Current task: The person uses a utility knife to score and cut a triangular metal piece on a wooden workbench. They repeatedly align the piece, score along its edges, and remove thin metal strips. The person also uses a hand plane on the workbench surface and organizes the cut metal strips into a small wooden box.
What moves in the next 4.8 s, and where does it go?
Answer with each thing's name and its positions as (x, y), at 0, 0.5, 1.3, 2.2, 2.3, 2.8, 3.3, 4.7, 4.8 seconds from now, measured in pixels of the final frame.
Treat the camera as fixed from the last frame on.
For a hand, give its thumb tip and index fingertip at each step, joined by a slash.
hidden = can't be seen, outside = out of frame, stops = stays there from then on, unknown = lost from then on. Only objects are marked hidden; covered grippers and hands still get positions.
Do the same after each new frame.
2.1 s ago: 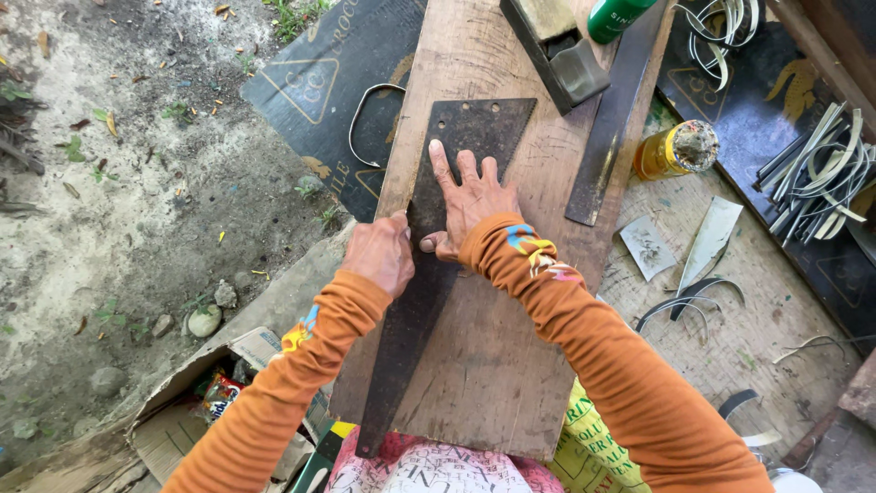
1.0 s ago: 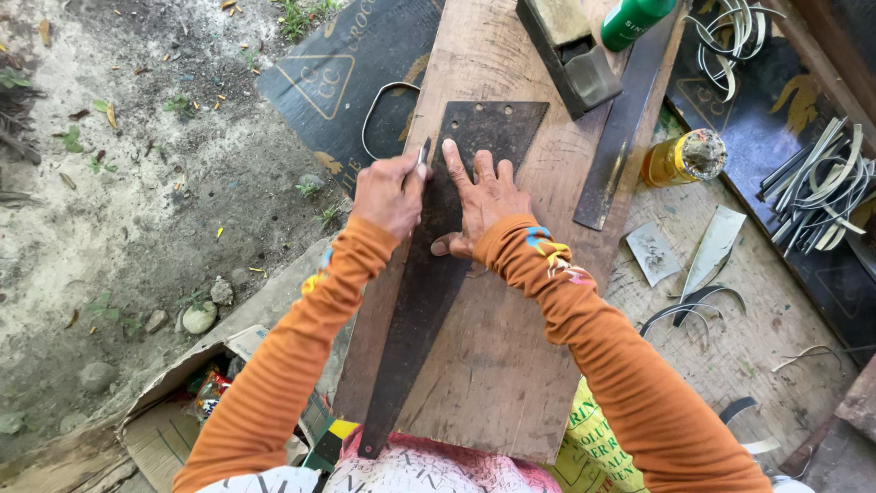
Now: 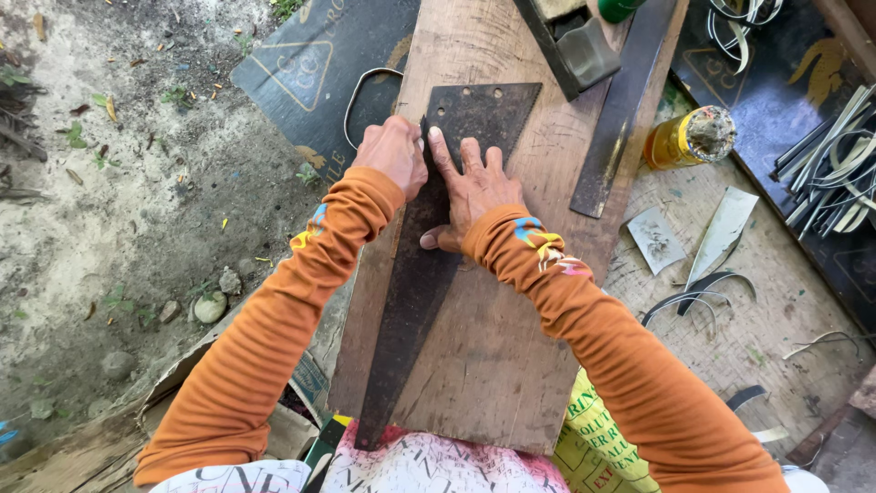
silver utility knife: (422, 134) (414, 177) (387, 281) (425, 139) (424, 135) (431, 126) (347, 121) (408, 286) (421, 301)
thin brown leather strip: hidden hidden hidden hidden hidden hidden (406, 180) (495, 276) (500, 289)
left hand: (417, 140)/(411, 131) (408, 183)/(409, 184) (378, 302)/(386, 294) (423, 135)/(426, 152) (423, 134)/(425, 149) (433, 149)/(419, 130) (372, 119)/(354, 125) (449, 276)/(447, 261) (464, 298)/(463, 282)
right hand: (431, 248)/(436, 128) (432, 247)/(437, 127) (429, 249)/(410, 141) (436, 247)/(446, 126) (437, 247)/(445, 126) (438, 246)/(444, 126) (435, 236)/(448, 140) (504, 255)/(487, 242) (513, 266)/(498, 249)

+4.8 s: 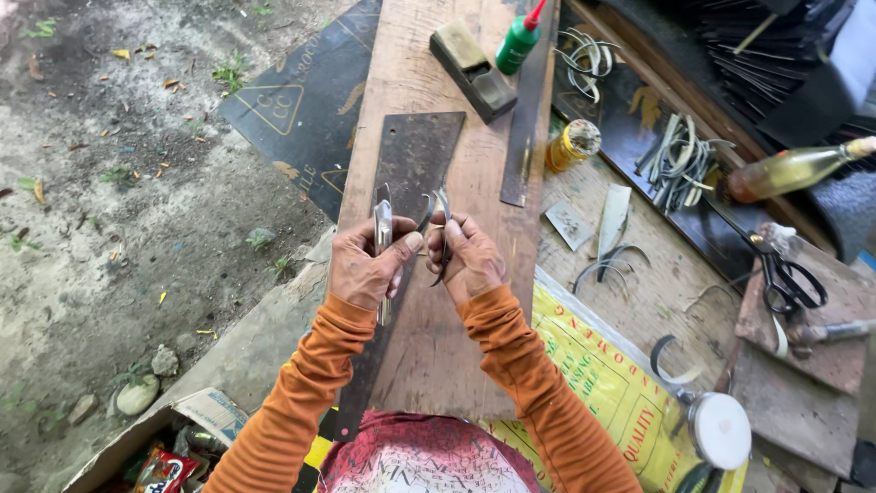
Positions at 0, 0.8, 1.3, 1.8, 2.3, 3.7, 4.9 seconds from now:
silver utility knife: (383, 249) (410, 327) (325, 327) (363, 326) (313, 350) (385, 192) (468, 196)
tapered dark saw blade: (400, 240) (400, 240) (400, 240) (411, 208) (377, 250) (341, 111) (341, 111)
curled brown leather piece: hidden (440, 212) (440, 212) (440, 212) (419, 222) (489, 239) (520, 207)
thin brown leather strip: (443, 240) (564, 297) (564, 288) (517, 273) (457, 267) (535, 238) (566, 182)
left hand: (417, 239)/(415, 232) (434, 334)/(430, 327) (370, 355)/(316, 302) (393, 344)/(348, 317) (341, 355)/(343, 355) (403, 197)/(402, 206) (496, 187)/(493, 193)
right hand: (450, 225)/(437, 218) (581, 269)/(567, 265) (546, 286)/(548, 285) (502, 263)/(489, 270) (444, 250)/(433, 248) (520, 243)/(525, 239) (569, 175)/(566, 173)

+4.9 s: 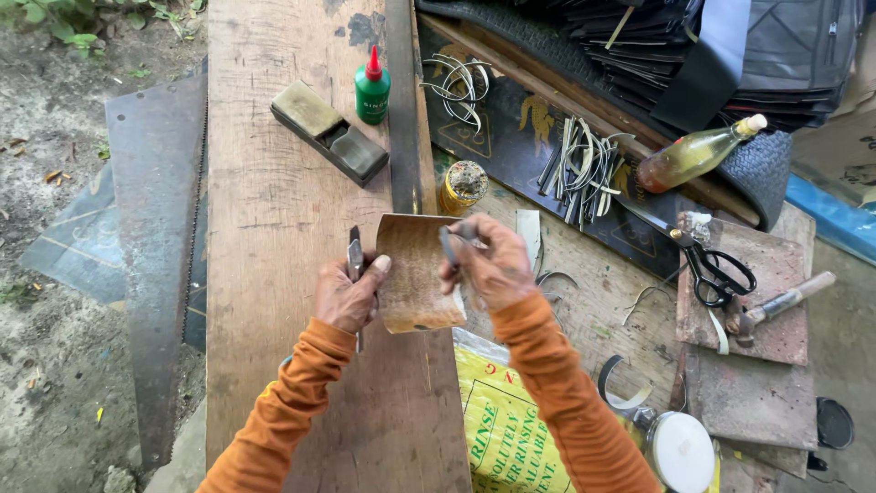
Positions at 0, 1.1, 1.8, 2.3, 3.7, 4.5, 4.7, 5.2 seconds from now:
silver utility knife: (356, 278) (329, 286) (323, 288) (322, 289) (391, 231) (169, 340) (158, 375) (97, 443)
tapered dark saw blade: (156, 240) (156, 240) (156, 240) (156, 240) (156, 240) (156, 240) (165, 230) (86, 274)
curled brown leather piece: (419, 273) (393, 303) (388, 303) (385, 296) (455, 253) (456, 294) stops
thin brown leather strip: (453, 246) (373, 295) (368, 296) (368, 292) (425, 225) (436, 271) (436, 273) (442, 268)
long pale gray offcut: (528, 236) (528, 236) (517, 228) (477, 263) (428, 254) (437, 288) (441, 292) (444, 283)
small gray rectangular offcut: (483, 264) (483, 264) (483, 264) (477, 265) (426, 211) hidden hidden hidden
bunch of curved dark offcut strips: (554, 282) (527, 296) (528, 243) (468, 271) (453, 262) (459, 316) (462, 309) (460, 306)
left hand: (384, 260)/(387, 262) (363, 278)/(357, 291) (357, 283)/(352, 291) (352, 277)/(347, 288) (438, 235)/(432, 235) (220, 320)/(189, 317) (200, 362)/(150, 366) (149, 413)/(159, 406)
right hand: (453, 241)/(451, 235) (559, 296)/(540, 280) (528, 251)/(541, 237) (501, 280)/(498, 262) (483, 280)/(505, 252) (447, 333)/(449, 286) (452, 334)/(456, 289) (449, 330)/(453, 282)

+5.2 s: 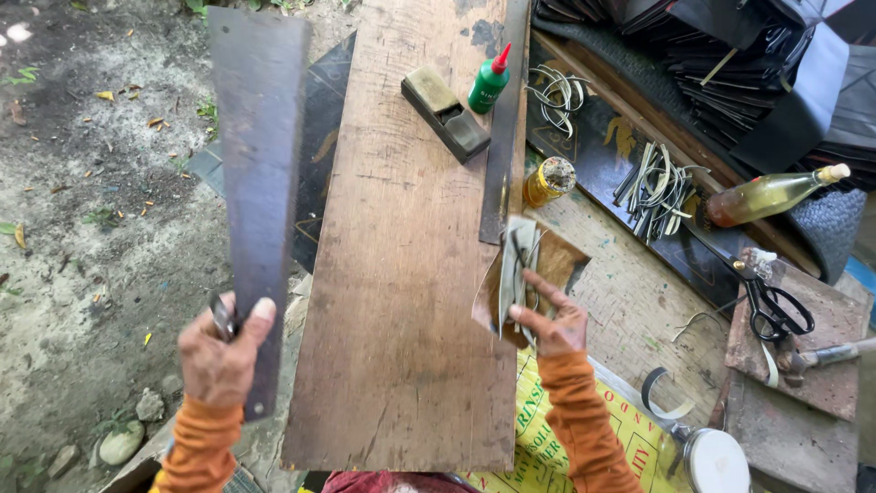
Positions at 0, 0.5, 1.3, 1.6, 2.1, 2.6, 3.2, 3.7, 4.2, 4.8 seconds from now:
silver utility knife: (223, 322) (316, 345) (323, 318) (329, 262) (361, 205) stops
tapered dark saw blade: (259, 185) (349, 239) (359, 212) (381, 170) stops
curled brown leather piece: (531, 281) (509, 145) (457, 184) (494, 217) (523, 293) (519, 303) (560, 281) (577, 287) (575, 276) outside
thin brown leather strip: (520, 257) (496, 119) (441, 164) (480, 199) (500, 263) (511, 276) hidden hidden hidden hidden
long pale gray offcut: (515, 274) (493, 138) (442, 178) (479, 211) (497, 279) (498, 294) (542, 271) (555, 280) (553, 268) outside
bunch of curved dark offcut strips: (528, 294) (508, 155) (457, 200) (493, 242) (515, 319) (511, 321) (553, 301) (565, 317) (556, 306) hidden
left hand: (266, 310)/(271, 309) (344, 335)/(345, 334) (348, 311)/(332, 286) (345, 279)/(328, 255) (481, 286)/(473, 255) (509, 277)/(505, 268) (548, 259)/(544, 256) (574, 267)/(568, 262) (570, 260)/(563, 255) (452, 281)/(455, 258)
right hand: (515, 312)/(526, 273) (491, 178)/(507, 141) (450, 213)/(457, 173) (480, 251)/(492, 214) (501, 328)/(508, 287) (527, 335)/(559, 323) (561, 325)/(560, 309) (616, 313)/(603, 296) (566, 303)/(569, 279) outside

